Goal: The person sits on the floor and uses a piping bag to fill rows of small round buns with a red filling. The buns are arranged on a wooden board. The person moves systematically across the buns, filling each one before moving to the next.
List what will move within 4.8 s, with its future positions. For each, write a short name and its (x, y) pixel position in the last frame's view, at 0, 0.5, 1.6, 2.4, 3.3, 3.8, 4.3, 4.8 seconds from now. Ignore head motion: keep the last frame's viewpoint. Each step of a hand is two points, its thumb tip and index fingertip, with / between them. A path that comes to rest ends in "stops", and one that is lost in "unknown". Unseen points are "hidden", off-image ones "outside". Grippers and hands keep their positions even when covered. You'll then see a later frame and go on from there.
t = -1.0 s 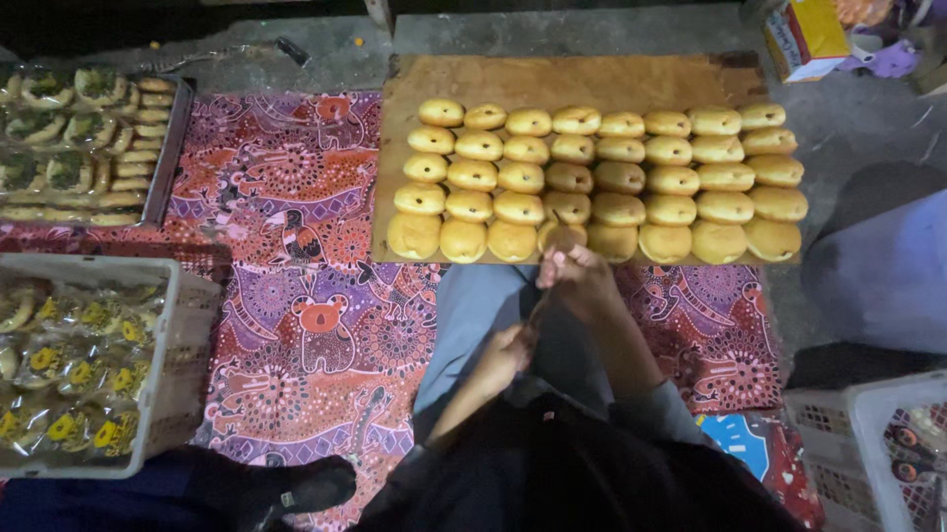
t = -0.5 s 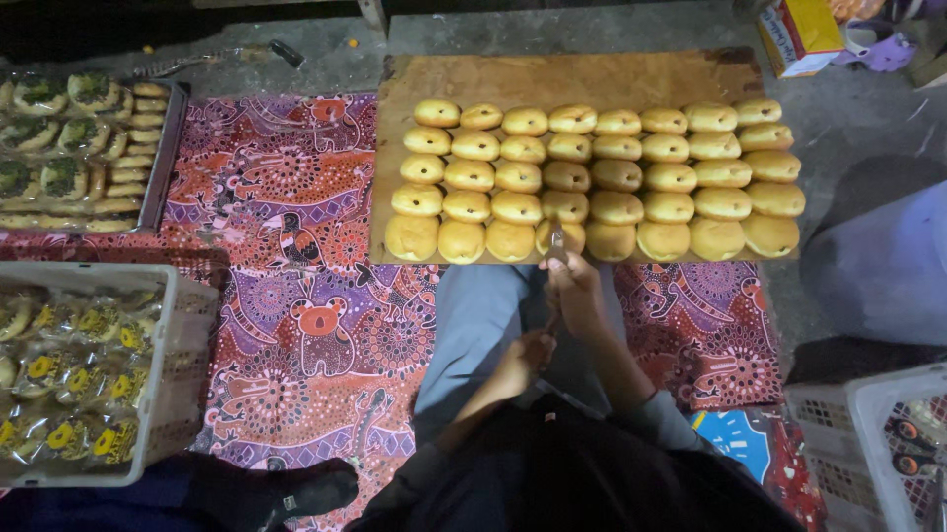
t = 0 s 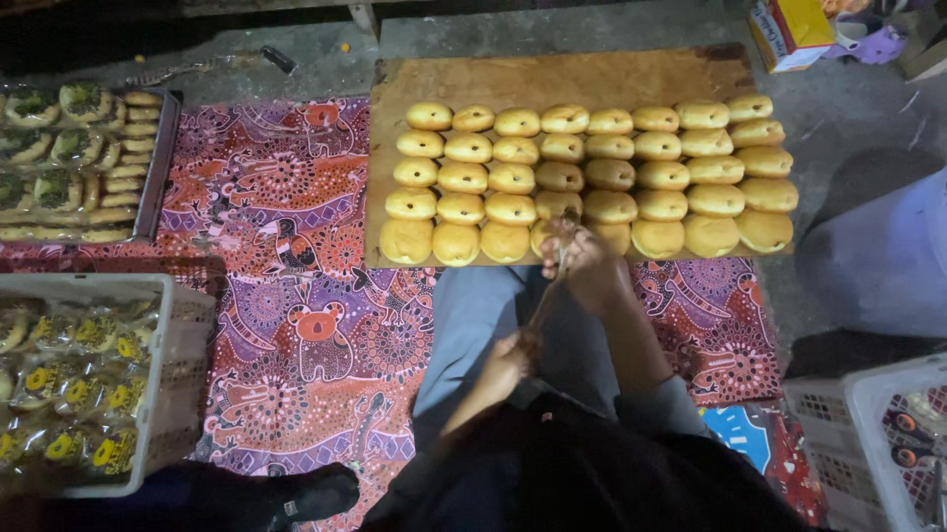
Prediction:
thin brown stick-like tool: (547, 294) (562, 304) (915, 520) hidden hidden hidden hidden hidden
translucent white plastic bucket: (880, 259) (880, 259) (880, 259) outside outside outside stops
piping bag of red filling: hidden hidden outside outside outside outside outside (919, 255)
left hand: (531, 342)/(539, 345) (533, 342)/(537, 353) (567, 317)/(563, 310) (752, 376)/(752, 370) (789, 319)/(790, 295) (782, 334)/(772, 306) (777, 336)/(773, 319) (792, 340)/(780, 324)
right hand: (571, 235)/(551, 225) (589, 244)/(582, 249) (899, 402)/outside outside (851, 301)/(843, 296) (909, 320)/(916, 311) (901, 276)/outside (904, 250)/(913, 265)

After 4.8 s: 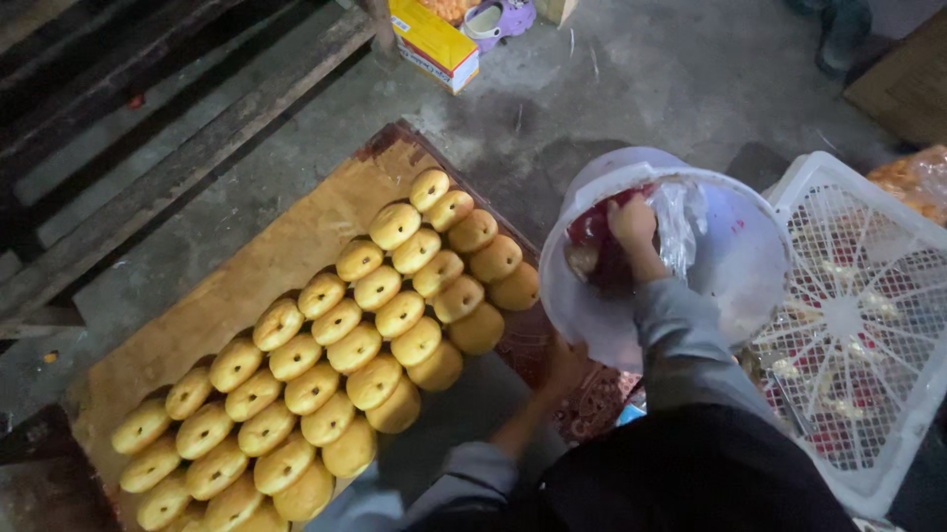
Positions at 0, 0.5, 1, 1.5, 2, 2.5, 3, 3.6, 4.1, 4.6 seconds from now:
translucent white plastic bucket: (663, 259) (671, 253) (692, 213) (668, 172) stops
piping bag of red filling: (604, 233) (625, 233) (647, 260) (632, 392) (468, 530) outside (495, 510) (529, 446) (520, 439) (512, 442)
left hand: (586, 340)/(574, 325) (587, 343)/(583, 329) (601, 290)/(591, 268) (595, 297)/(604, 295) (496, 428)/(465, 386) (461, 452)/(427, 407) (544, 477)/(515, 438) (565, 428)/(550, 399) (549, 422)/(533, 395) (538, 418)/(531, 390)
right hand: (613, 197)/(629, 199) (592, 196)/(600, 198) (681, 261)/(689, 232) (628, 360)/(636, 313) (499, 444)/(479, 384) (471, 468)/(450, 415) (516, 446)/(507, 404) (509, 365)/(504, 350) (504, 352)/(501, 337) (490, 351)/(491, 343)

